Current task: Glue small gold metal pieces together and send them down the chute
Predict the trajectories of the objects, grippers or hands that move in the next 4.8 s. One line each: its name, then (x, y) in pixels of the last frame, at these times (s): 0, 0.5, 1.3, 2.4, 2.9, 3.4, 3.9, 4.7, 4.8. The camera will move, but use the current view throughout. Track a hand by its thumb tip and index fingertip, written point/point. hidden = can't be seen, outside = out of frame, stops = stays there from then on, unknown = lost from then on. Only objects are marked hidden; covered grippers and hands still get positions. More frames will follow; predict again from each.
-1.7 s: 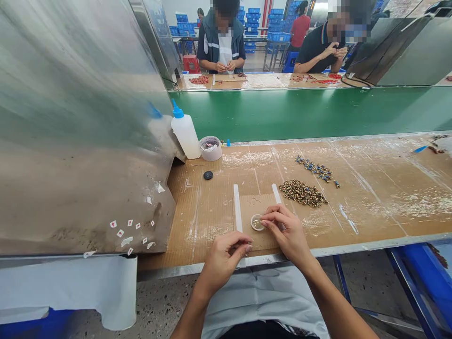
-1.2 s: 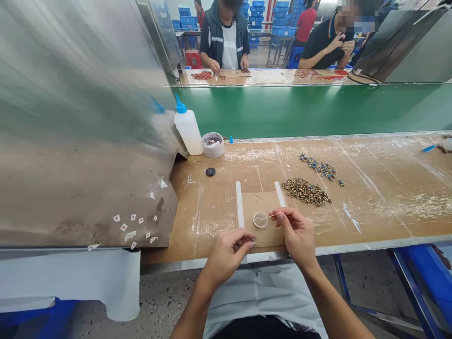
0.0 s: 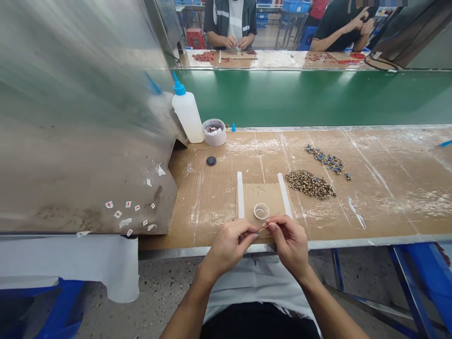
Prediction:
thin wooden glue stick: (263, 228) (264, 226) (261, 210) stops
small gold metal bead: hidden hidden hidden hidden (302, 195) (262, 233) (261, 235) (258, 240) (258, 239)
left hand: (256, 234)/(258, 240) (255, 234)/(256, 237) (250, 234)/(254, 234) (250, 234)/(254, 235) (252, 236)/(256, 238) (256, 237)/(257, 243) (257, 238)/(258, 245) (254, 242)/(256, 251) (254, 242)/(255, 250)
right hand: (271, 225)/(267, 225) (274, 223)/(269, 225) (300, 193)/(297, 188) (301, 192)/(296, 195) (304, 201)/(304, 201) (266, 235)/(265, 232) (264, 237)/(263, 240) (263, 240)/(268, 249) (263, 240)/(266, 248)

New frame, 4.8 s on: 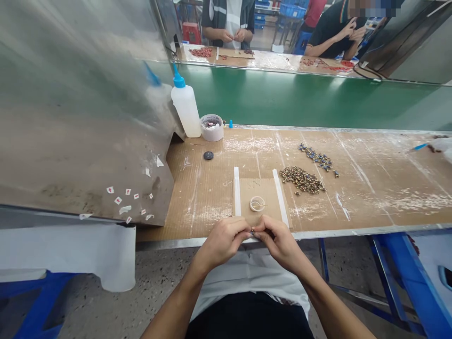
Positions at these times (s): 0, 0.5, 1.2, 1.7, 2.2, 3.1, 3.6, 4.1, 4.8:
right hand: (258, 230)/(261, 238) (259, 227)/(257, 228) (258, 227)/(263, 235) (263, 236)/(256, 233) (260, 232)/(258, 232) (261, 231)/(269, 241) (260, 233)/(260, 233) (261, 230)/(260, 232) (260, 234)/(264, 240)

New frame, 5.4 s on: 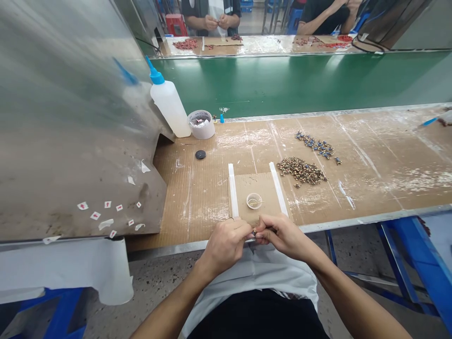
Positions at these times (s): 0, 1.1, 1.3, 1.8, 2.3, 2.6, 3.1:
small blue and gold piece: (253, 231) (252, 229) (252, 226) (256, 220) (262, 219) (272, 222) (286, 219)
small gold metal bead: (255, 231) (254, 228) (255, 225) (260, 219) (266, 220) (277, 224) (291, 221)
left hand: (247, 232)/(246, 244) (249, 228)/(247, 240) (250, 227)/(249, 236) (248, 227)/(251, 221) (247, 226)/(251, 226) stops
right hand: (259, 233)/(262, 239) (259, 229)/(262, 236) (258, 227)/(261, 232) (265, 220)/(265, 223) (271, 227)/(274, 226) (283, 231)/(286, 235) (300, 228)/(300, 230)

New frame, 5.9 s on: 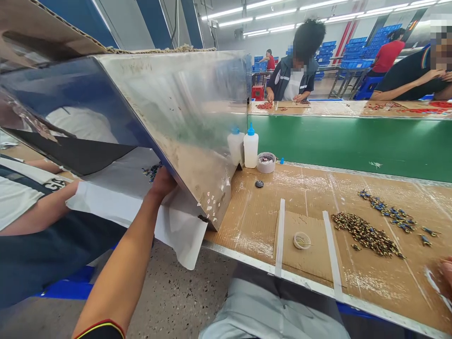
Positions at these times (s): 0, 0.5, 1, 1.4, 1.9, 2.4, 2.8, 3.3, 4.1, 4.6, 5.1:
small blue and gold piece: hidden (162, 214) (241, 246) (263, 234) (262, 235) (269, 234) (273, 233) (288, 242) (291, 248) stops

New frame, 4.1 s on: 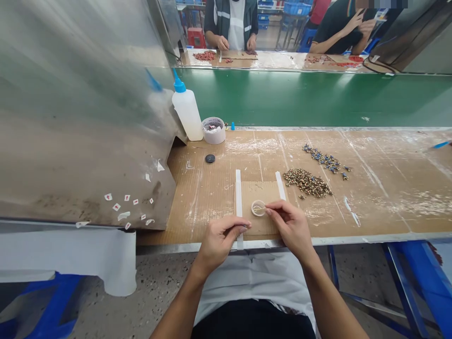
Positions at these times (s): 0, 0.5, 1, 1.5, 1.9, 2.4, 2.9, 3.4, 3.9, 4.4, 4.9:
thin wooden glue stick: (261, 207) (258, 206) (262, 205) (265, 217) (260, 221) (258, 222) (260, 223) (268, 204) (262, 205) (259, 207) (259, 207)
small gold metal bead: hidden hidden hidden hidden hidden hidden hidden hidden hidden (296, 191) (299, 204)
right hand: (267, 210)/(265, 210) (261, 203)/(256, 206) (272, 202)/(268, 205) (275, 216)/(271, 215) (269, 220)/(265, 219) (267, 222)/(262, 222) (267, 223)/(261, 225) (280, 206)/(274, 206) (275, 206)/(271, 195) (297, 192)/(301, 198) (302, 205)/(300, 204)

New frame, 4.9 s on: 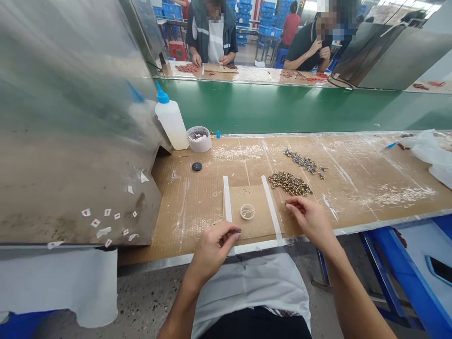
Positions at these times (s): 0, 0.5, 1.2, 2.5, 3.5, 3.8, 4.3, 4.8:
small blue and gold piece: (239, 232) (241, 232) (242, 234) (242, 234) (242, 237) stops
small gold metal bead: (286, 205) (247, 228) (244, 233) (246, 231) (244, 236) (246, 235) (247, 242) (247, 241)
left hand: (238, 234)/(241, 235) (239, 235)/(241, 238) (239, 235)/(241, 241) (240, 236)/(244, 236) (238, 238)/(242, 247) (240, 238)/(238, 251) (244, 245)/(242, 254) (241, 242)/(237, 255)
right hand: (289, 206)/(286, 206) (251, 231)/(251, 229) (247, 235)/(248, 240) (247, 232)/(248, 235) (247, 235)/(252, 246) (253, 237)/(247, 234) (251, 244)/(249, 244) (249, 243)/(248, 245)

